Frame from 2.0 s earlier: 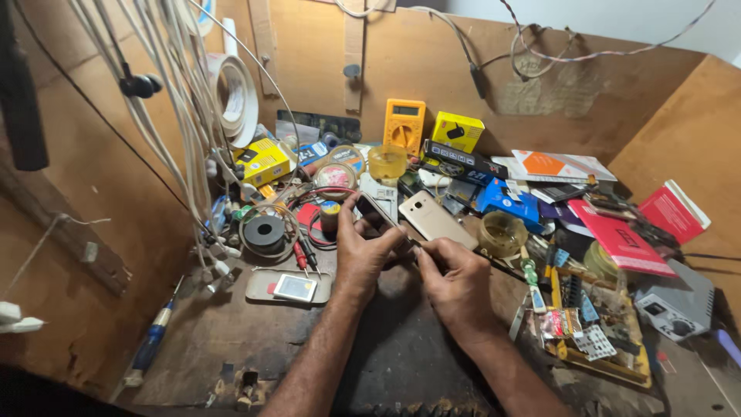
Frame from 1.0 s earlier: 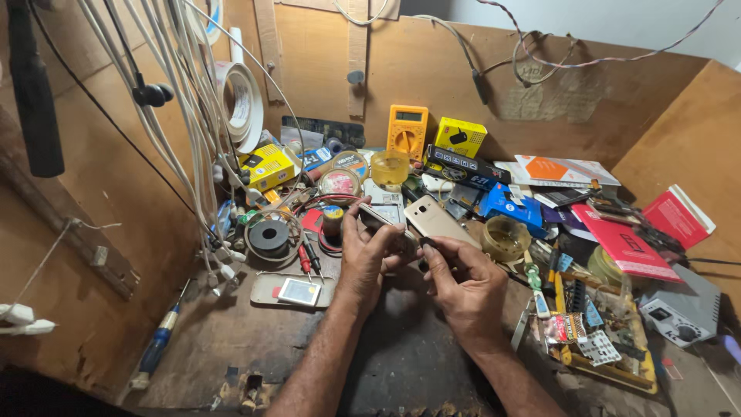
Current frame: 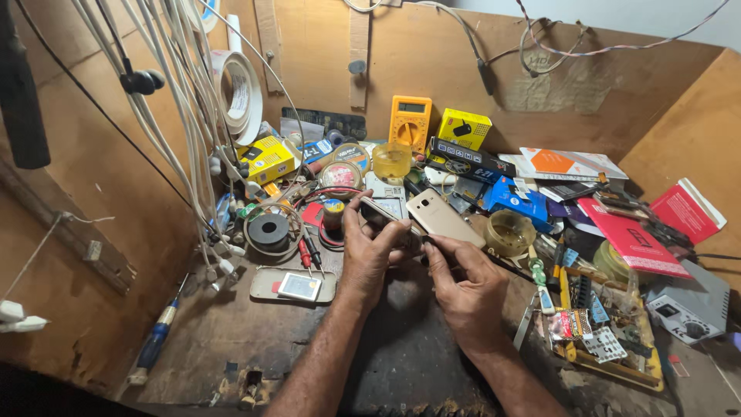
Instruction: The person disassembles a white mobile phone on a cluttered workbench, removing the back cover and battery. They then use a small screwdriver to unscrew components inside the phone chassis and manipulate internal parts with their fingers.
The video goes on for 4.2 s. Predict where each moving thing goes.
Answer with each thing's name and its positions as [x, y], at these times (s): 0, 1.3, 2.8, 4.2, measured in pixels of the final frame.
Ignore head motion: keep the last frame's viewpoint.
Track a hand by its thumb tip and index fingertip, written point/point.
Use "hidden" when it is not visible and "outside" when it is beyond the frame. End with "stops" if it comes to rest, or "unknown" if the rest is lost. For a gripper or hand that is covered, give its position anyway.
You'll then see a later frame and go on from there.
flat metal pry tool: [424, 240] [432, 276] [423, 254] [425, 249]
left hand: [404, 224]/[370, 193] [394, 220]/[363, 198] stops
right hand: [429, 250]/[433, 236] [420, 240]/[419, 235] stops

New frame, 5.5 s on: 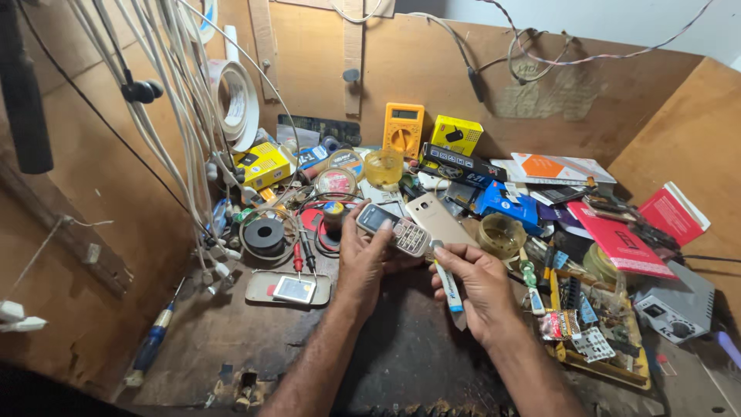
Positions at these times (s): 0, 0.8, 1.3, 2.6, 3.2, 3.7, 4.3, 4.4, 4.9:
small keypad mobile phone: [394, 228] [396, 228] [394, 228] [399, 224] [401, 228] [406, 232] [414, 228] stops
flat metal pry tool: [448, 285] [460, 287] [442, 261] hidden hidden [455, 256] hidden hidden hidden
left hand: [387, 223]/[372, 201] [391, 227]/[380, 208] [406, 234]/[372, 205] [417, 244]/[389, 190] [415, 246]/[390, 195] [417, 248]/[400, 194] [423, 244]/[407, 197] stops
right hand: [441, 252]/[440, 251] [445, 256]/[441, 259] [435, 261]/[440, 256] [415, 211]/[414, 208] [423, 216]/[424, 205] [433, 223]/[430, 224] [433, 217]/[430, 213] [432, 217]/[429, 213] [434, 219]/[432, 206]

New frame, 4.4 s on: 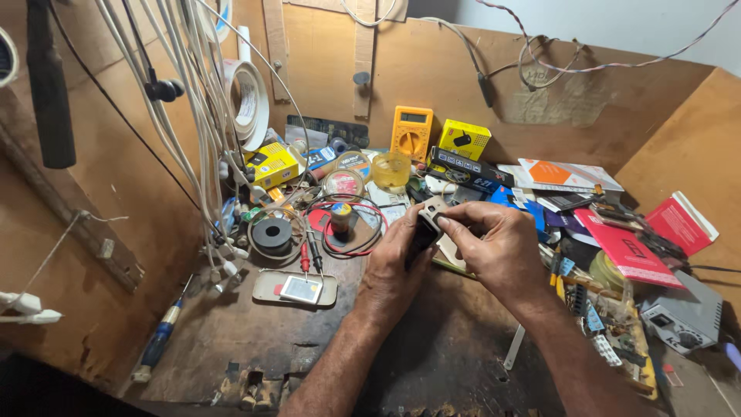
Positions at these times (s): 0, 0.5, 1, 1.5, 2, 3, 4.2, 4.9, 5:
small keypad mobile phone: [424, 232] [428, 233] [425, 232] [426, 233] [429, 239] [387, 233] [387, 232] [392, 235] [393, 236]
flat metal pry tool: hidden hidden [473, 255] [466, 236] [454, 241] [429, 252] [443, 275] [427, 251] [427, 251]
left hand: [434, 246]/[420, 200] [437, 249]/[424, 199] [432, 250]/[421, 201] [430, 254]/[411, 195] [406, 217]/[418, 228] [400, 223]/[367, 204] [401, 227]/[363, 205] [393, 225]/[369, 205] [397, 221]/[368, 198]
right hand: [443, 222]/[440, 217] [445, 224]/[443, 210] [445, 220]/[439, 221] [436, 233]/[451, 231] [430, 247]/[442, 238] [426, 260]/[427, 247] [426, 256]/[424, 253] [425, 254]/[426, 244] [423, 254]/[424, 247]

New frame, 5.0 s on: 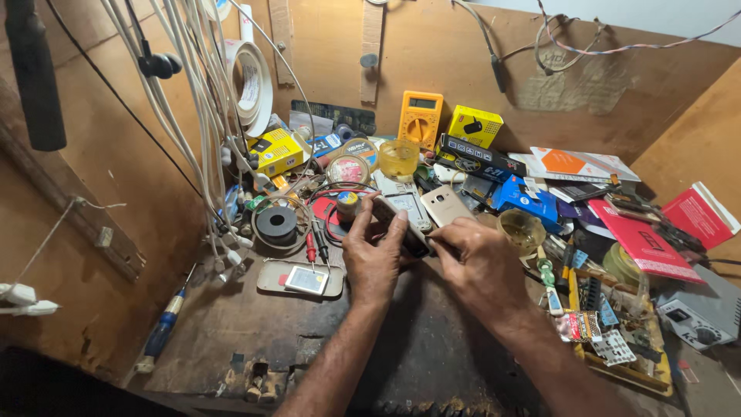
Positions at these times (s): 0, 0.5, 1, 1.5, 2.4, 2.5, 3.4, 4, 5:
small keypad mobile phone: [401, 227] [397, 226] [398, 221] [410, 224] [416, 225] [414, 224] [411, 222] stops
flat metal pry tool: [437, 243] [438, 246] [439, 248] [455, 254] [465, 259] [463, 257] [460, 258] [459, 242] [432, 225]
left hand: [405, 211]/[374, 188] [399, 217]/[373, 193] [417, 233]/[377, 190] [445, 255]/[384, 188] [452, 254]/[388, 189] [449, 251]/[389, 190] [444, 252]/[387, 187] [441, 247]/[383, 190] [440, 245]/[386, 191]
right hand: [432, 246]/[433, 239] [434, 242]/[434, 234] [436, 241]/[436, 236] [445, 241]/[443, 237] [448, 242]/[448, 244] [450, 240]/[450, 242] [447, 242]/[447, 242] [452, 231]/[449, 228] [429, 227]/[430, 217]

